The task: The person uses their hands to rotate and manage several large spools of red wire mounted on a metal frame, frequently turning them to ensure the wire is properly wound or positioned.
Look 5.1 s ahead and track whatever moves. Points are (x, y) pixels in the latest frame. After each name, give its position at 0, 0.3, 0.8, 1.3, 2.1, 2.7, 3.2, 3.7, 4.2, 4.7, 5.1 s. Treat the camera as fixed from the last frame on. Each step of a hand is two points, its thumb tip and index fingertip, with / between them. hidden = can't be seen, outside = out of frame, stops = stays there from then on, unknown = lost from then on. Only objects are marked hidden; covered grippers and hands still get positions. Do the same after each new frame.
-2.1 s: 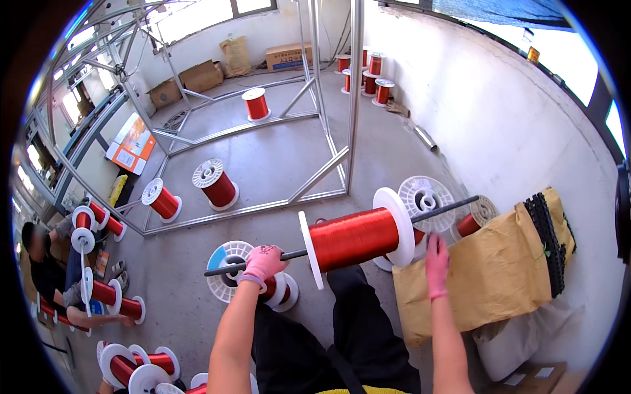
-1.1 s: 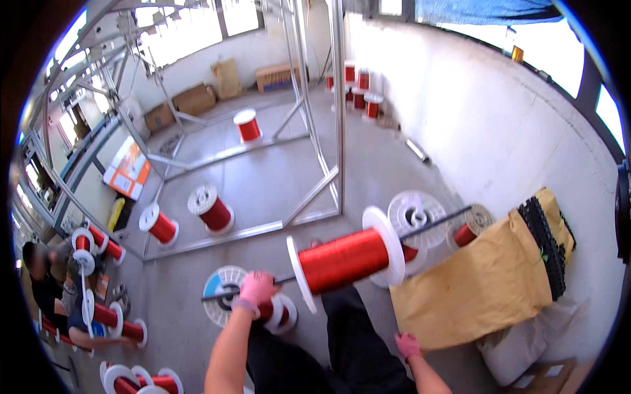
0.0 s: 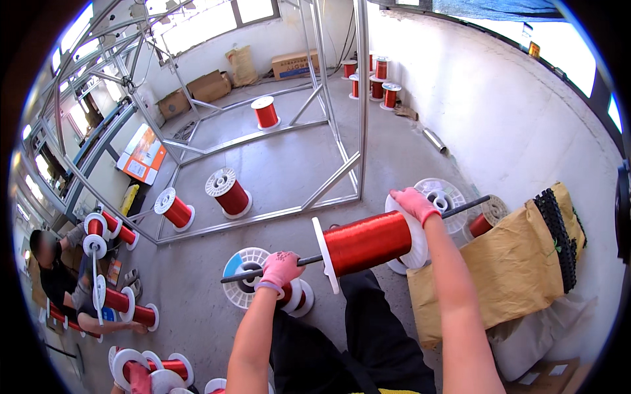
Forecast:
right hand: (391, 193)/(404, 190) (403, 203)/(409, 199) (425, 288)/(427, 284) (428, 191)/(441, 180) (422, 308)/(423, 304) (430, 278)/(429, 280) (395, 187)/(408, 184) (420, 307)/(425, 304) (428, 293)/(429, 294) (407, 178)/(418, 171) (405, 209)/(409, 202)

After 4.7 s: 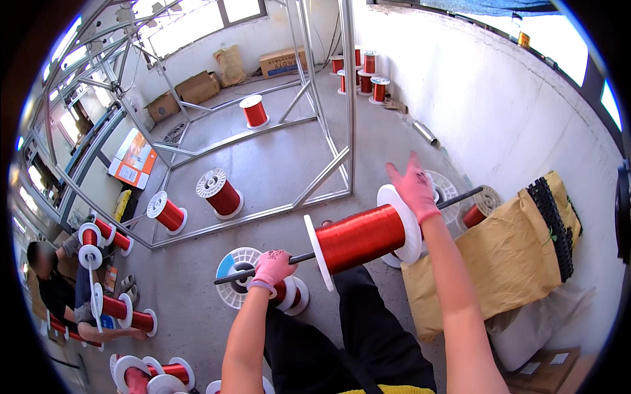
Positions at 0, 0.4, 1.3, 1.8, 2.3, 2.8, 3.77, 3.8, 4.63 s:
right hand: (395, 171)/(406, 164) (394, 203)/(399, 195) (428, 291)/(429, 288) (385, 186)/(396, 187) (411, 314)/(414, 302) (421, 292)/(418, 290) (399, 209)/(404, 204) (404, 224)/(409, 215) (432, 276)/(430, 277)

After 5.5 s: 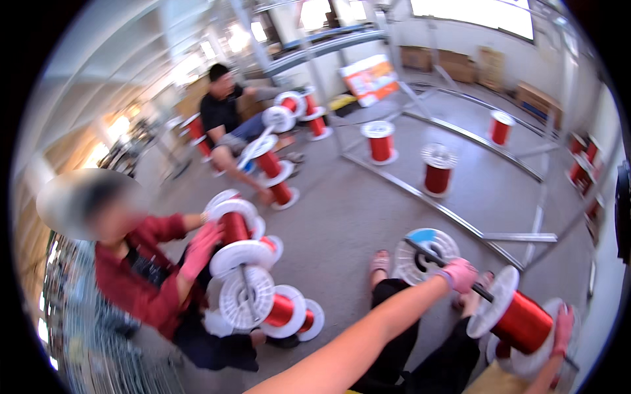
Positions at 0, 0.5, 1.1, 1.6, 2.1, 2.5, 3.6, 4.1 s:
large white spool of red wire: (522, 321) (523, 322) (524, 322) (495, 314) (505, 313) (513, 319) (504, 318) (519, 320)

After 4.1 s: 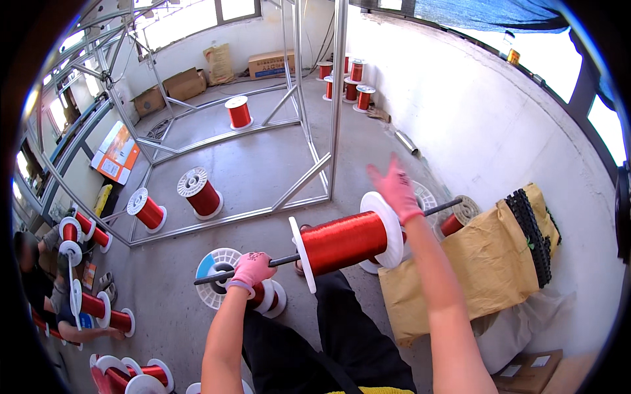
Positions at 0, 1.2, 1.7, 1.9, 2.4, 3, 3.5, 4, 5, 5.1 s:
large white spool of red wire: (344, 242) (344, 244) (346, 243) (344, 244) (346, 244) (347, 242) (362, 234) (353, 237) (336, 243) (337, 242)
left hand: (273, 269)/(268, 268) (273, 270)/(267, 269) (274, 269)/(269, 267) (272, 268)/(267, 268) (275, 270)/(268, 270) (274, 269)/(268, 269) (282, 266)/(279, 262) (290, 264)/(285, 248) (274, 267)/(265, 269) (275, 267)/(265, 269)
right hand: (375, 173)/(392, 163) (400, 301)/(401, 306) (375, 189)/(389, 186) (377, 198)/(385, 199) (387, 316)/(391, 318) (416, 201)/(419, 195) (386, 197)/(389, 192) unknown

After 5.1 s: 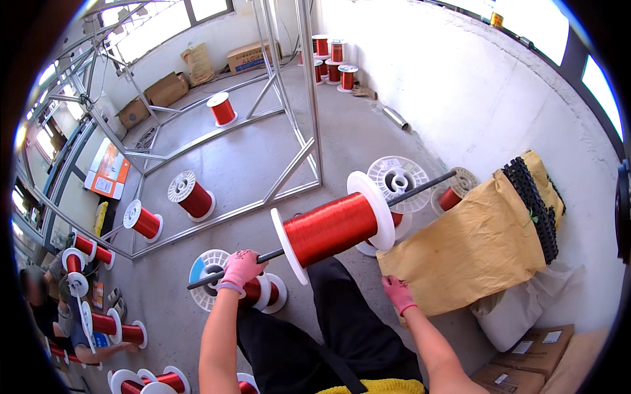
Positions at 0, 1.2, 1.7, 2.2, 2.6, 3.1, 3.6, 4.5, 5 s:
right hand: (384, 278)/(388, 281) (381, 233)/(384, 224) (401, 282)/(402, 284) (397, 175)/(404, 166) (356, 177)/(367, 178) (400, 312)/(403, 309) (414, 266)/(409, 270) (384, 242)/(389, 235) (403, 278)/(405, 279)

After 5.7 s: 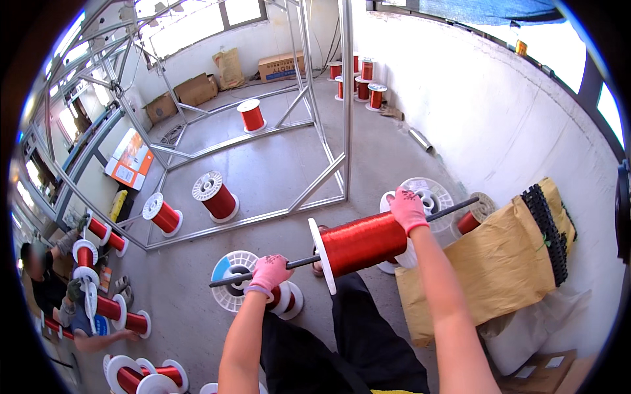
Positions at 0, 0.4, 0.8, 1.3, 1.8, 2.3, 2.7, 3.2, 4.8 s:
large white spool of red wire: (364, 243) (365, 245) (358, 245) (358, 241) (379, 234) (369, 238) (372, 235) (371, 240) (353, 241)
right hand: (387, 197)/(397, 197) (406, 303)/(410, 298) (419, 289)/(419, 287) (407, 200)/(414, 189) (396, 215)/(398, 215) (399, 196)/(403, 201) (402, 189)/(403, 185) (411, 272)/(413, 266) (413, 222)/(402, 219)

